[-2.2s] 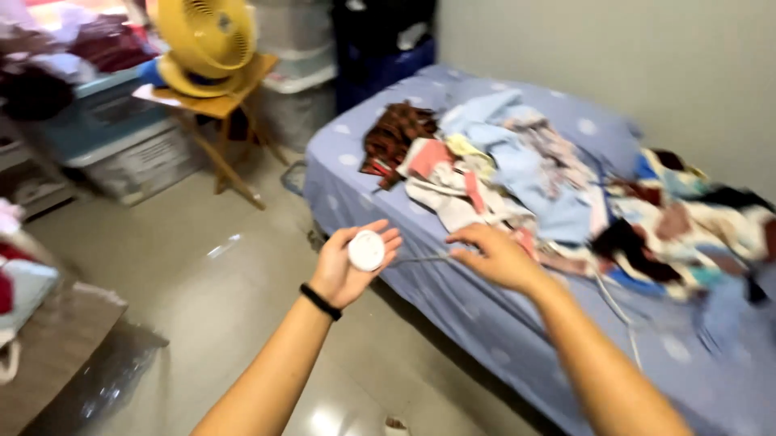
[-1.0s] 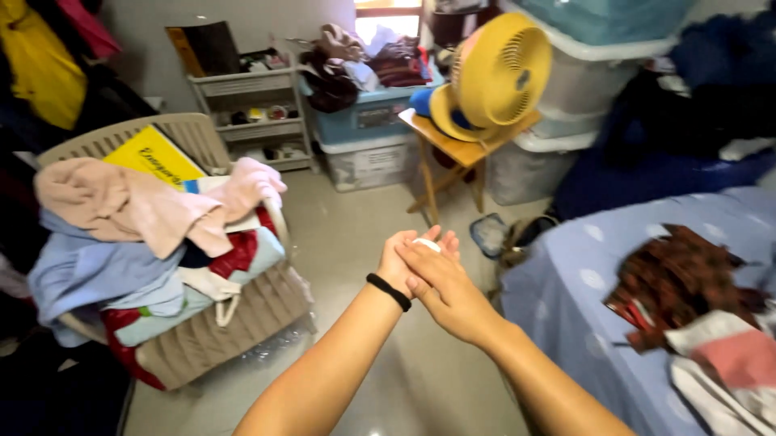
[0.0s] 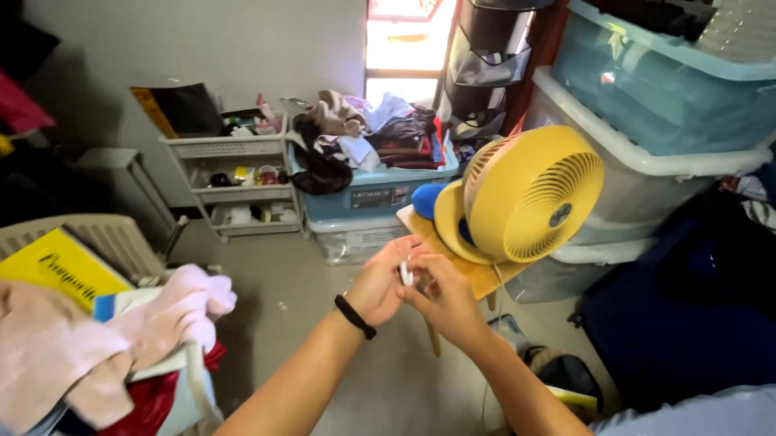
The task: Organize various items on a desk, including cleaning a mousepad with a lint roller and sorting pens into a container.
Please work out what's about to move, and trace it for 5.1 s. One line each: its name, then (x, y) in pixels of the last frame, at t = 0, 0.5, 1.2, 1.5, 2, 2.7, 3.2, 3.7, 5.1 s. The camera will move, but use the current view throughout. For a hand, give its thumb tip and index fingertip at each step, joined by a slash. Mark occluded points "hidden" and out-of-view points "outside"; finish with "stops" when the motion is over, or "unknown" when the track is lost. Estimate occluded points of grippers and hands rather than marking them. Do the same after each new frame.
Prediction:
round white logo sticker: (405, 274) (474, 148) (597, 83) (719, 17) hidden hidden hidden hidden hidden
gray round container: hidden (754, 26) (754, 26) (754, 26) (741, 28) outside outside hidden hidden
left hand: (400, 245)/(415, 242) (467, 139)/(476, 143) (583, 68)/(597, 80) (657, 10)/(673, 17) outside outside outside unknown
right hand: (401, 292)/(409, 267) (486, 151)/(490, 138) (585, 97)/(618, 64) (695, 40)/(741, 5) outside outside outside unknown

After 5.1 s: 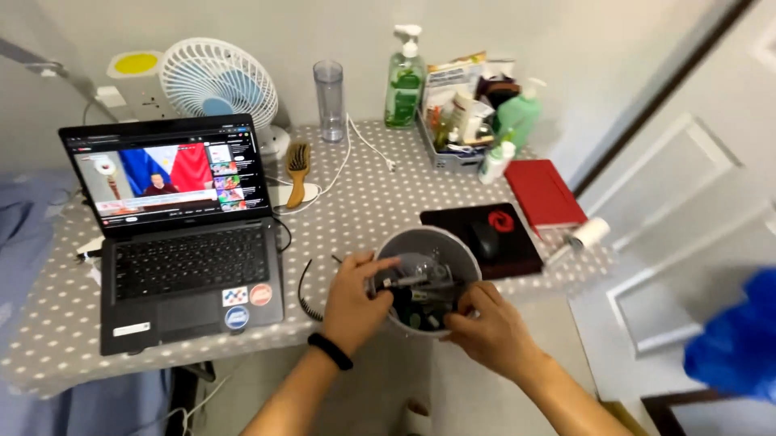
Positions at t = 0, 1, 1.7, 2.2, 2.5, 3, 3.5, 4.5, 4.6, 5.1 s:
gray round container: (424, 280) (396, 193) (402, 189) stops
white marker with black cap: hidden hidden (399, 215) (395, 178) (400, 170) (361, 179) (360, 181) (366, 187) (368, 183) (393, 183)
left hand: (385, 291)/(395, 256) (371, 204)/(376, 188) (399, 228)/(397, 212) (392, 173)/(390, 159) (403, 168)/(405, 157) (377, 158)/(376, 164) (379, 163)/(376, 166) (380, 166)/(376, 167) (383, 166)/(378, 166) (399, 177)/(396, 173)
right hand: (448, 336)/(451, 321) (415, 221)/(416, 206) (425, 184)/(422, 173) (416, 161)/(413, 152) (410, 151)/(408, 139) (396, 184)/(389, 182) (386, 219)/(383, 215) (404, 228)/(379, 229) (405, 228)/(381, 227) (413, 223)/(391, 228)

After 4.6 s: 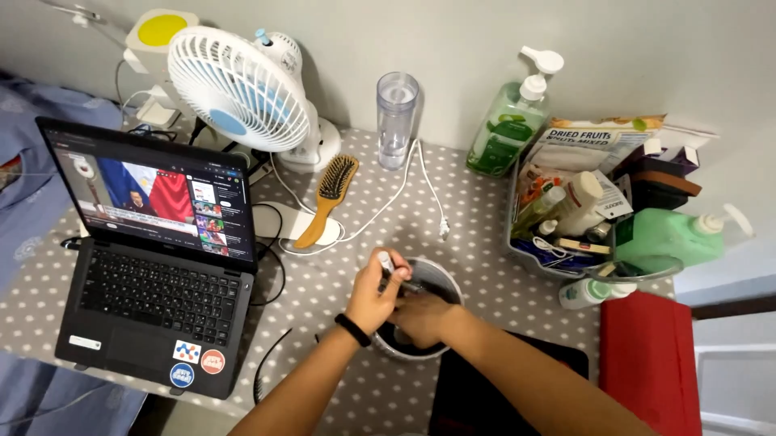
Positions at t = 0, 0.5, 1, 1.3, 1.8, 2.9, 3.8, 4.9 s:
white marker with black cap: (387, 265) (417, 279) (414, 296) (406, 295) hidden hidden hidden hidden
left hand: (403, 269)/(397, 265) (420, 288)/(420, 280) (411, 313)/(416, 295) (407, 316)/(410, 297) (418, 320)/(426, 296) (401, 310)/(399, 302) (385, 296)/(393, 277) (179, 238)/(198, 228)
right hand: (410, 340)/(384, 321) (423, 338)/(396, 328) (437, 346)/(416, 349) (439, 326)/(418, 326) (451, 283)/(439, 279) (415, 300)/(403, 275) (405, 305)/(392, 314) (335, 249)/(331, 246)

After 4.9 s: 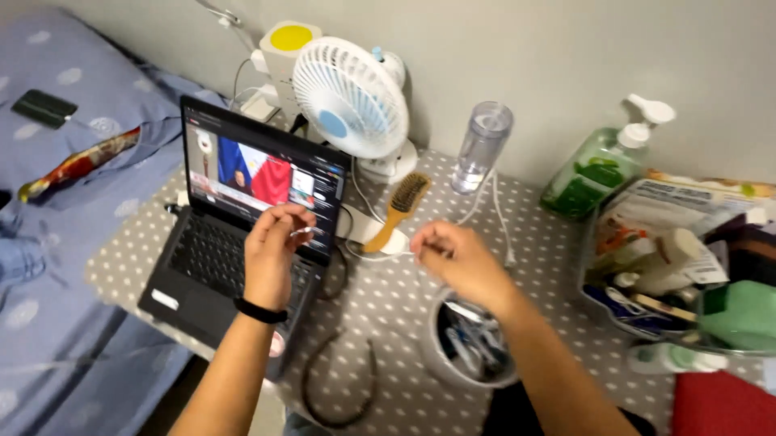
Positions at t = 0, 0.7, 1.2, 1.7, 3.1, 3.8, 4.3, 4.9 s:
yellow and blue stickers: hidden hidden (241, 136) (239, 138) (255, 141) (255, 151) (249, 160) (178, 63)
small round red sticker: hidden hidden hidden (235, 115) (235, 115) (254, 134) (224, 103) (164, 43)
black cable bundle: hidden (247, 135) (247, 135) (247, 135) (232, 139) (218, 124) stops
left hand: (285, 215)/(301, 210) (169, 95)/(183, 94) (233, 148)/(230, 137) (237, 162)/(236, 159) (244, 147)/(255, 124) (250, 153)/(247, 134) (250, 159)/(248, 154) (173, 60)/(181, 52)
right hand: (421, 253)/(417, 250) (260, 92)/(255, 92) (247, 61)/(246, 65) (225, 73)/(225, 78) (266, 143)/(259, 149) (270, 152)/(270, 141) (267, 145)/(271, 142) (182, 54)/(197, 60)

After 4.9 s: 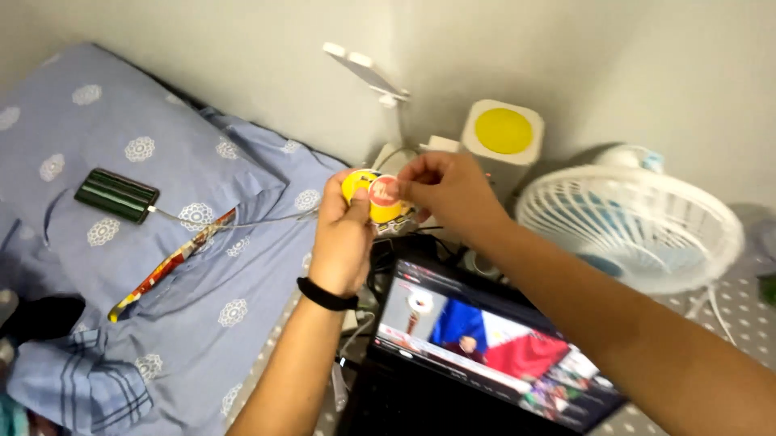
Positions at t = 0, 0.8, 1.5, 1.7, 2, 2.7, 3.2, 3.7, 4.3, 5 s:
yellow and blue stickers: (366, 193) outside outside outside outside stops
left hand: (363, 190)/(368, 175) outside outside outside outside outside outside outside outside (723, 432)/(698, 412)
right hand: (391, 191)/(401, 192) outside outside outside outside outside outside outside outside outside

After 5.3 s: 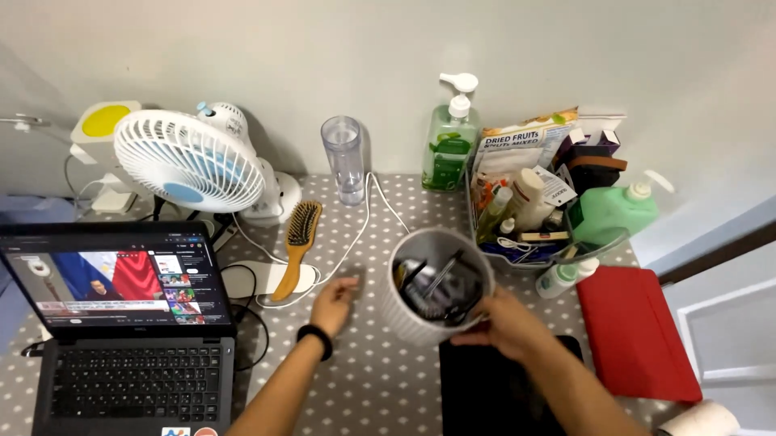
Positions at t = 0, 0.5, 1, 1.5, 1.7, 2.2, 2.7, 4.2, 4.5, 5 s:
gray round container: (435, 285) (456, 219) (432, 194) (437, 202) stops
white power cord with plug: (367, 201) (371, 192) (351, 207) (345, 212) (338, 218) (390, 265) (411, 276) (421, 301) (414, 308) (420, 311)
wooden hairbrush: (297, 246) (297, 246) (297, 246) (297, 246) (297, 246) (297, 246) (297, 246) (314, 241) (296, 235) (317, 259)
white shoe insole: (264, 280) (264, 280) (264, 280) (264, 280) (264, 280) (264, 280) (264, 280) (308, 292) (281, 303) (370, 325)
left hand: (348, 286)/(353, 281) (428, 277)/(429, 247) (340, 265)/(340, 248) (335, 267)/(337, 245) (364, 284)/(357, 260) (403, 347)/(400, 330) (350, 336)/(341, 313) (315, 315)/(300, 278) (306, 272)/(285, 262) (385, 286)/(402, 303)
right hand: (472, 307)/(461, 292) (484, 238)/(478, 224) (455, 209)/(454, 195) (451, 215)/(451, 209) (437, 250)/(443, 249) (479, 297)/(473, 294) (588, 266)/(593, 268) (561, 266)/(561, 251) (539, 293)/(532, 282) (442, 317)/(443, 278)

